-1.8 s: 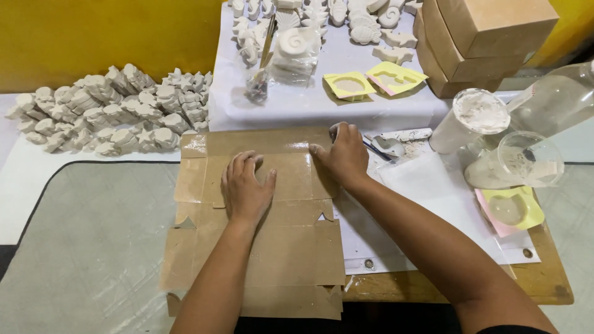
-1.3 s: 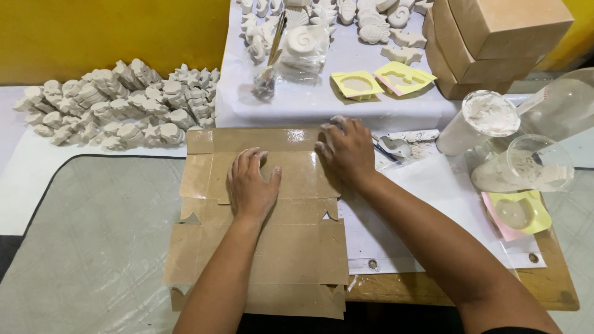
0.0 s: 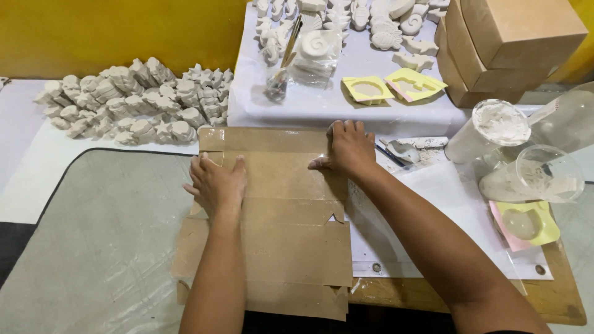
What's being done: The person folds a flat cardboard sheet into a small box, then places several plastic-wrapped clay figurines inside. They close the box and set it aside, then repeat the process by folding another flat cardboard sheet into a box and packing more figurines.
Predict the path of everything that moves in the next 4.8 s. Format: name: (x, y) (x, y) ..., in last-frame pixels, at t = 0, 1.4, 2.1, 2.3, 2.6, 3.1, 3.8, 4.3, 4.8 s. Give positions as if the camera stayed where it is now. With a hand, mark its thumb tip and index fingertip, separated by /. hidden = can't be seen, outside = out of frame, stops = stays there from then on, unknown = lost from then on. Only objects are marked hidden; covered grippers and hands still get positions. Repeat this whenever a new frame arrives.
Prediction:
brown cardboard box blank: (271, 221) (291, 222) (319, 195) (318, 182) (303, 150) (301, 126) (346, 198) (317, 156) (354, 201)
left hand: (240, 157)/(204, 156) (220, 156)/(207, 150) (252, 157)/(249, 152) (244, 148)/(243, 144) (227, 159)/(221, 158) (233, 195)/(229, 198) (197, 198)/(234, 166) (200, 175)/(258, 164) (274, 187)/(272, 167)
right hand: (310, 167)/(333, 137) (350, 136)/(353, 136) (402, 102)/(398, 102) (397, 107)/(396, 104) (380, 173)/(382, 150) (384, 182)/(388, 171) (399, 148)/(394, 145) (370, 93)/(368, 91) (372, 117)/(367, 107)

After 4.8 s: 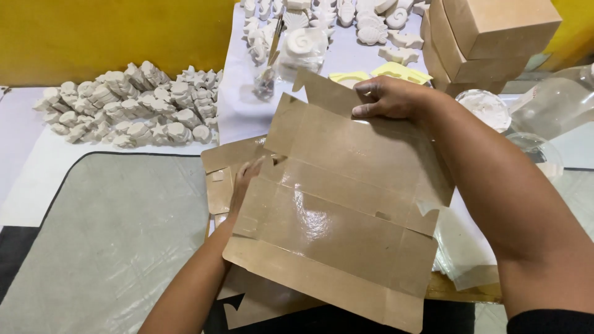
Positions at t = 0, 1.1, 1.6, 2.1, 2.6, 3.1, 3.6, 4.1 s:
brown cardboard box blank: (343, 195) (342, 208) (337, 220) stops
left hand: (266, 183)/(263, 164) (280, 151)/(280, 157) (297, 159)/(295, 154) (301, 157)/(303, 143) (301, 159)/(302, 143) (302, 161)/(304, 144) (298, 158)/(286, 135) (302, 157)/(302, 153)
right hand: (358, 112)/(353, 102) (330, 132)/(333, 121) (315, 128)/(313, 126) (315, 126)/(314, 126) (309, 128)/(307, 133) (308, 136)/(307, 139) (301, 141)/(306, 148) (308, 144)/(302, 145)

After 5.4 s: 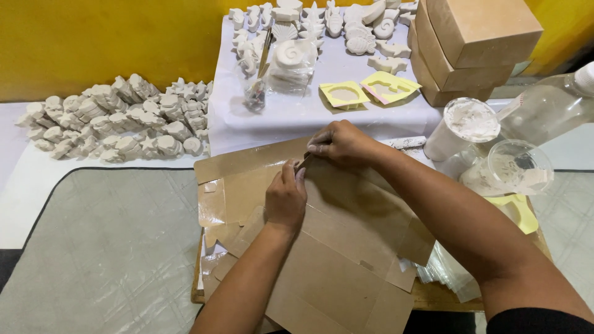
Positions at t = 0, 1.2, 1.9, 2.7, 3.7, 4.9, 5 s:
brown cardboard box blank: (332, 239) (329, 240) (304, 235) (305, 239) (306, 240) (303, 237) (300, 231)
left hand: (302, 169)/(296, 160) (303, 168)/(302, 171) (318, 155)/(321, 150) (324, 164)/(326, 162) (332, 160)/(329, 162) (322, 150)/(318, 154) (316, 141)/(313, 145)
right hand: (308, 151)/(305, 147) (308, 145)/(307, 150) (343, 139)/(342, 140) (342, 152)/(339, 153) (346, 152)/(344, 152) (348, 159)/(354, 151) (359, 176)/(361, 166)

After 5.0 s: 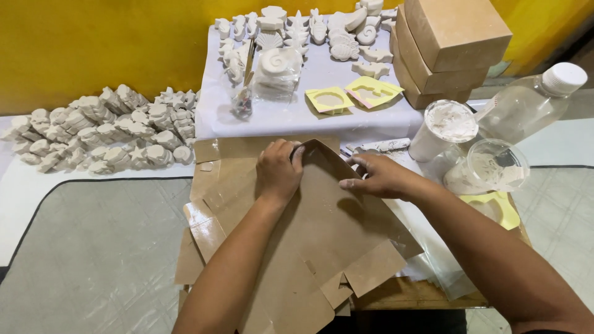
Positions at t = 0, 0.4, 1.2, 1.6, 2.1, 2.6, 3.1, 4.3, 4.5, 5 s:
brown cardboard box blank: (290, 237) (286, 221) (279, 210) stops
left hand: (302, 147)/(299, 151) (360, 204)/(344, 187) (327, 226)/(328, 227) (341, 234)/(339, 234) (349, 241)/(342, 239) (350, 240)/(344, 234) (350, 242)/(344, 237) (345, 251)/(346, 239) (333, 252)/(333, 240) (324, 268)/(321, 251)
right hand: (345, 179)/(347, 170) (355, 181)/(348, 159) (388, 218)/(363, 194) (365, 234)/(367, 232) (364, 227)/(364, 223) (366, 224)/(365, 219) (364, 226)/(363, 221) (360, 235)/(357, 235) (362, 233)/(361, 238) (345, 243)/(349, 246)

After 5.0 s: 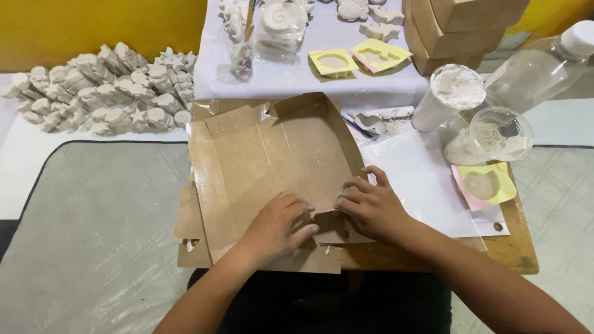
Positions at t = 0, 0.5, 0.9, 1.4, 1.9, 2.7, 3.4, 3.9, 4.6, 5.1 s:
brown cardboard box blank: (277, 174) (281, 178) (276, 179) (275, 180) (281, 166) (306, 146) (307, 139) (308, 132) (294, 124) (294, 129)
left hand: (315, 227)/(313, 212) (279, 229)/(289, 219) (279, 248)/(283, 227) (225, 181)/(190, 172) (207, 148)/(196, 139) (294, 95)/(305, 92) (291, 80)/(292, 51) (243, 144)/(222, 138) (240, 142)/(242, 146) (253, 144)/(256, 157)
right hand: (338, 206)/(341, 209) (342, 221)/(340, 223) (330, 236)/(340, 236) (327, 129)/(328, 107) (366, 134)/(365, 130) (365, 171)/(368, 158) (365, 142)/(370, 135) (370, 142)/(374, 129) (360, 117)/(373, 98) (276, 227)/(280, 197)

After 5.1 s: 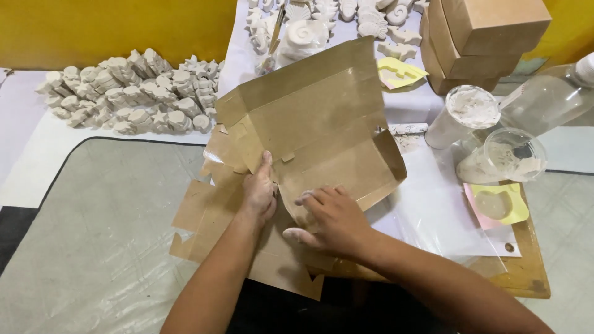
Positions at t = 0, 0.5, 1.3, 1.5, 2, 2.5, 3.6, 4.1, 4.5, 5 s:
brown cardboard box blank: (314, 139) (319, 141) (316, 144) (317, 144) (319, 145) (325, 146) (321, 139) (324, 107) (317, 93) (323, 92)
left hand: (273, 152)/(274, 164) (283, 205)/(288, 208) (294, 190)/(277, 186) (287, 180)/(286, 194) (295, 182)/(290, 213) (297, 192)/(293, 209) (291, 177)/(287, 181) (288, 149)/(286, 150) (292, 140)/(285, 137) (307, 137)/(316, 131)
right hand: (292, 233)/(297, 204) (307, 211)/(315, 214) (312, 203)/(308, 211) (308, 204)/(303, 210) (305, 204)/(300, 211) (301, 201)/(300, 209) (309, 215)/(313, 221) (305, 181)/(313, 188) (316, 164)/(321, 167) (324, 163)/(324, 165)

